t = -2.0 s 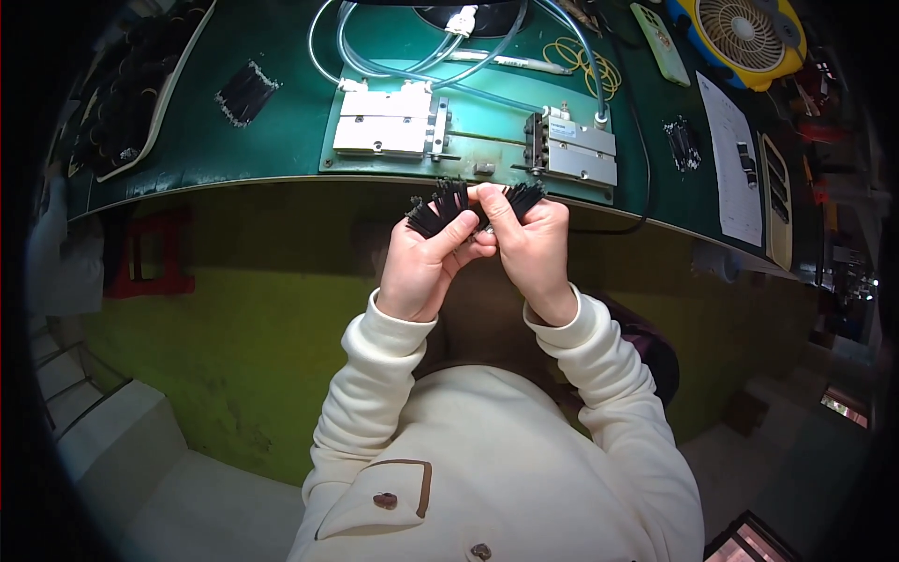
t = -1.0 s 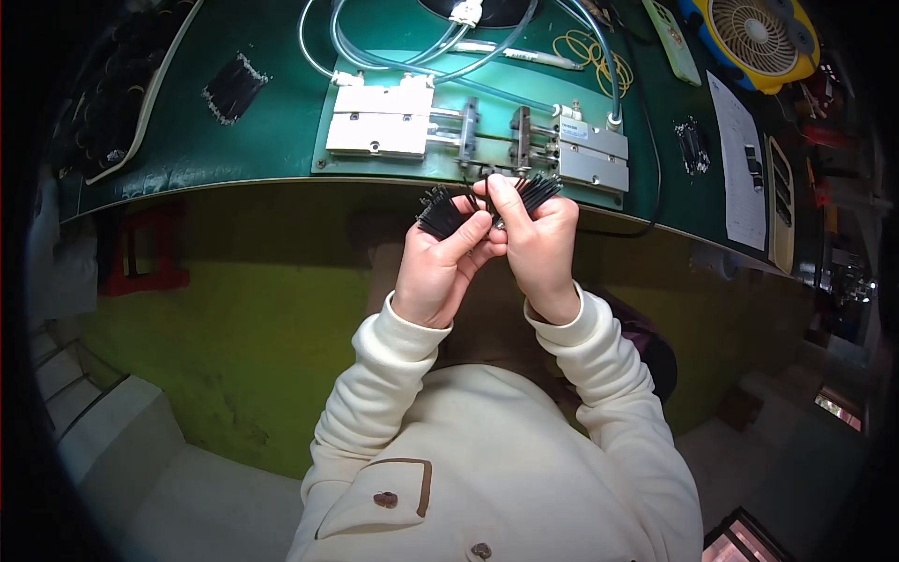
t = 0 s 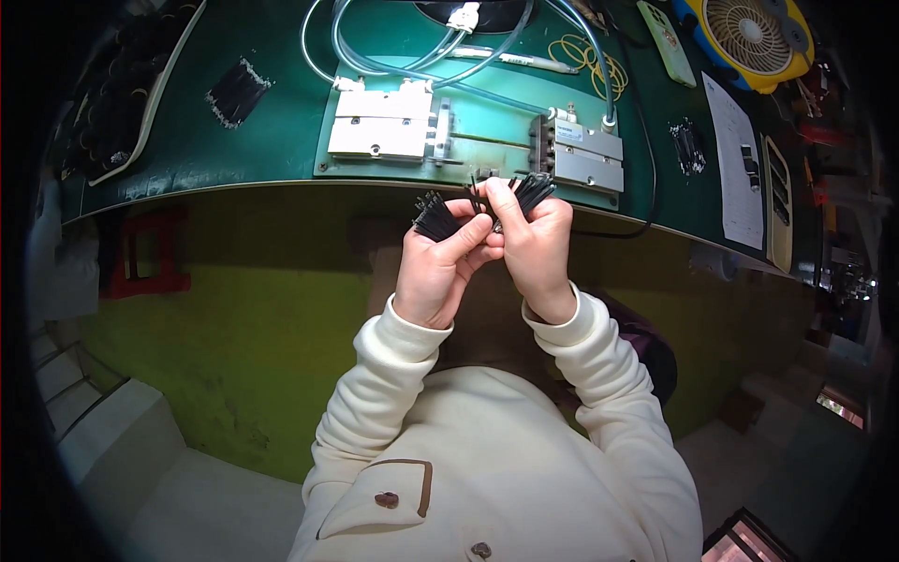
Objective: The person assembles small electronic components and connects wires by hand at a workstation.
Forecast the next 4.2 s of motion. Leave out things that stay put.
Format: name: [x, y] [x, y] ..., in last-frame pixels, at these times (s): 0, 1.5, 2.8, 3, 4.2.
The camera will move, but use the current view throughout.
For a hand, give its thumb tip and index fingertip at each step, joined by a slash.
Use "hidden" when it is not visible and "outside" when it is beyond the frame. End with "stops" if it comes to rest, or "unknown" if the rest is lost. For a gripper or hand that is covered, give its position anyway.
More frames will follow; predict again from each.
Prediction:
bundle of short black wires: [435, 221] [440, 216] [441, 214] [436, 217] [432, 350]
small bunch of short black wires: [531, 192] [533, 189] [536, 190] [531, 190] [671, 132]
left hand: [480, 218]/[484, 209] [480, 212]/[485, 210] [481, 215]/[482, 211] [474, 218]/[476, 213] [447, 342]/[469, 350]
right hand: [495, 185]/[479, 196] [499, 175]/[483, 198] [496, 180]/[483, 195] [504, 183]/[491, 198] [675, 119]/[689, 126]

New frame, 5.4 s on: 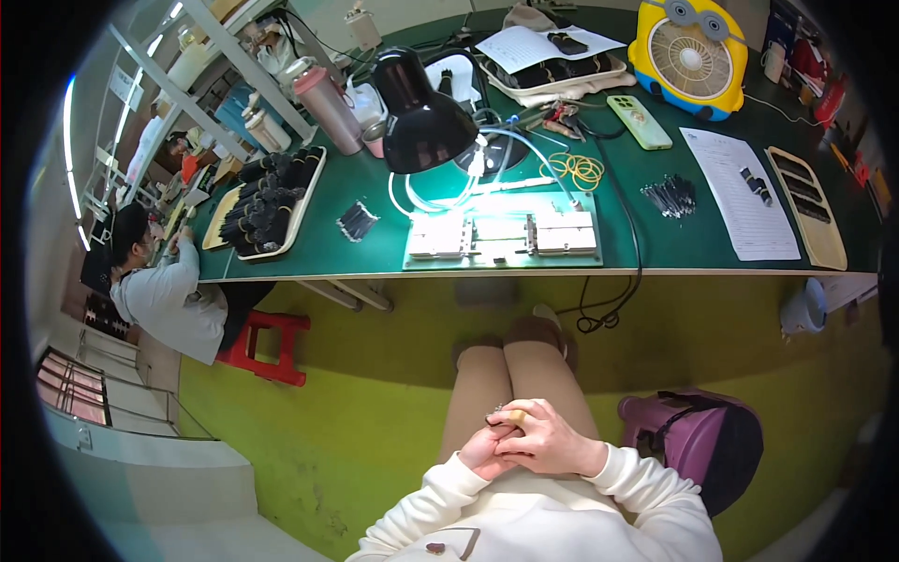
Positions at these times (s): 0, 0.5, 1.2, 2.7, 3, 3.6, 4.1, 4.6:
bundle of short black wires: [499, 414] [504, 418] [503, 415] [485, 405] [490, 421] [506, 425] [521, 413] [514, 416]
left hand: [508, 420]/[529, 419] [515, 419]/[531, 416] [515, 419]/[530, 415] [498, 406]/[503, 412] [513, 430]/[508, 434] [515, 439]/[524, 431] [523, 427]/[537, 423] [520, 428]/[533, 422]
right hand: [514, 457]/[507, 451] [515, 441]/[508, 439] [512, 440]/[504, 439] [514, 416]/[511, 400] [505, 417]/[487, 423] [510, 421]/[494, 419] [517, 414]/[502, 412] [508, 438]/[505, 394]

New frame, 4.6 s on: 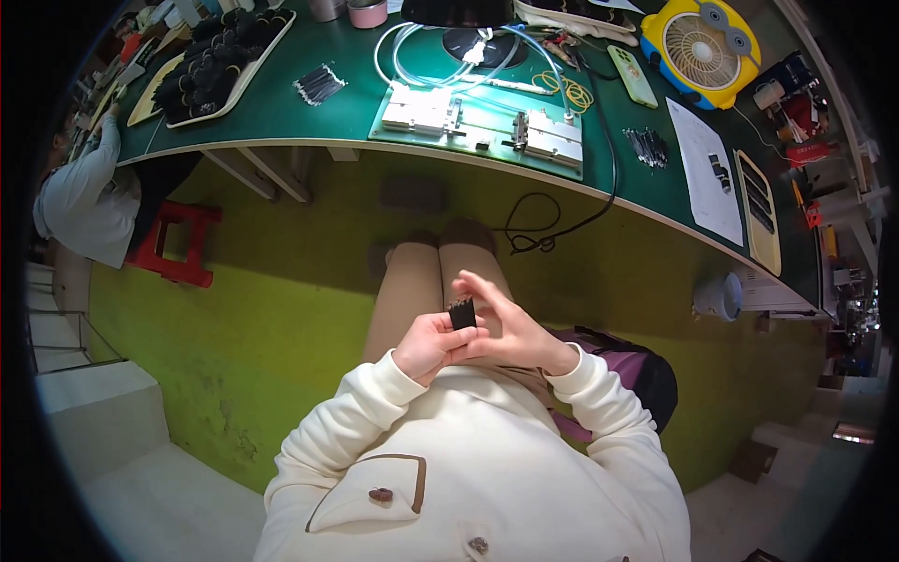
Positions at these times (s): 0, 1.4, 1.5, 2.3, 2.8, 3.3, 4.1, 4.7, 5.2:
bundle of short black wires: [462, 316] [475, 311] [474, 307] [455, 197] [460, 175] stops
left hand: [470, 330]/[481, 325] [478, 320]/[487, 315] [476, 318]/[485, 313] [473, 206]/[477, 199] unknown
right hand: [466, 338]/[462, 289] [461, 283]/[453, 270] [457, 286]/[451, 270] [480, 182]/[472, 187] [487, 159]/[476, 167] stops

